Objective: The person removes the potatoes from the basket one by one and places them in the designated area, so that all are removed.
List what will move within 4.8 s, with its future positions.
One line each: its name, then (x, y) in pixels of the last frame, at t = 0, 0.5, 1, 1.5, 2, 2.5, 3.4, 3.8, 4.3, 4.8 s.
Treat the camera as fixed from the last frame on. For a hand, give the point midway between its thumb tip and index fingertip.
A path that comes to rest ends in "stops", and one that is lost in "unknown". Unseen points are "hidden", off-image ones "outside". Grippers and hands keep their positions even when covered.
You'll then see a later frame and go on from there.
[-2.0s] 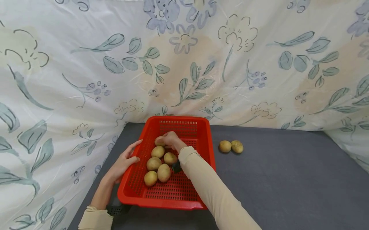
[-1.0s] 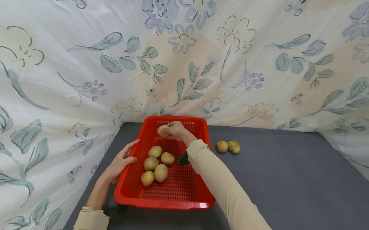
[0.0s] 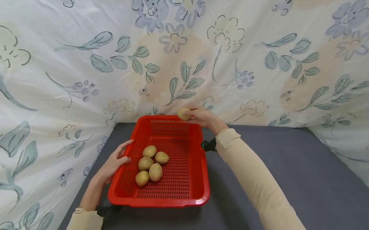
pale yellow potato: (184, 114) (202, 115) (218, 120) (232, 130) (238, 141) (238, 143) stops
right hand: (185, 111) (203, 111) (220, 118) (235, 126) (241, 138) (241, 140) (246, 141) (246, 141) (243, 142) (246, 141)

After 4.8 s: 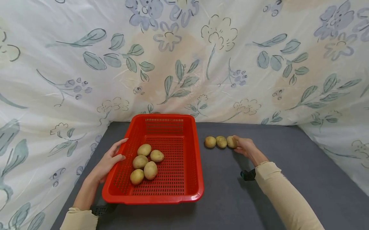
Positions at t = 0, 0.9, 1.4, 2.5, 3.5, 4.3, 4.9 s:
right hand: (240, 139) (244, 137) (244, 127) (217, 109) (193, 111) (175, 116) (161, 129)

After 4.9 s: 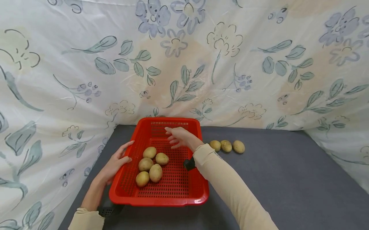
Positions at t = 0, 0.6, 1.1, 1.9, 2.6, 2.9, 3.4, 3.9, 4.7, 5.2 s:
yellow potato with dark spots: (162, 158) (162, 158) (163, 159) (163, 159) (165, 152) (167, 148) (172, 142) (180, 136) (200, 129) (212, 131)
right hand: (166, 132) (158, 151) (158, 158) (159, 158) (161, 152) (163, 147) (169, 140) (177, 134) (198, 125) (211, 127)

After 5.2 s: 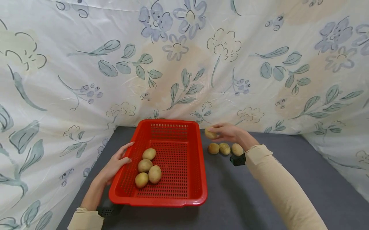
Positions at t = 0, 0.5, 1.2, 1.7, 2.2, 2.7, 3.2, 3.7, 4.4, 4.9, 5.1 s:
yellow potato with dark spots: (211, 133) (223, 135) (236, 138) (243, 142) (249, 144) (249, 147) stops
right hand: (210, 129) (222, 132) (236, 135) (243, 138) (247, 140) (250, 144) (250, 146) (251, 146) (253, 144) (264, 136) (263, 132)

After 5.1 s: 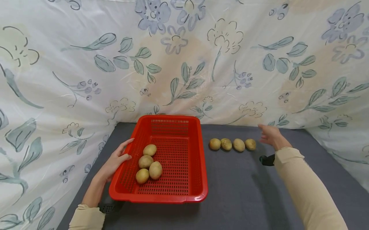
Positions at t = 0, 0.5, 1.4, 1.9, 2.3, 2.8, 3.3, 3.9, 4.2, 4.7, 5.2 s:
right hand: (266, 127) (256, 116) (221, 110) (207, 109) (194, 113) (179, 120) (169, 127) (156, 133) (154, 133) (152, 138) (151, 141)

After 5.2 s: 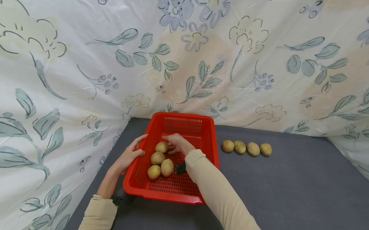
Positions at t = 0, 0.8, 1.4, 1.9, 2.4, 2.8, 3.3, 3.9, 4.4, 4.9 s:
oval yellow potato: (161, 147) (161, 148) (162, 148) (162, 148) (164, 141) (164, 137) (169, 133) (180, 128) (193, 127) (203, 125)
right hand: (164, 138) (159, 146) (158, 147) (160, 145) (163, 138) (164, 134) (168, 130) (179, 126) (193, 124) (203, 122)

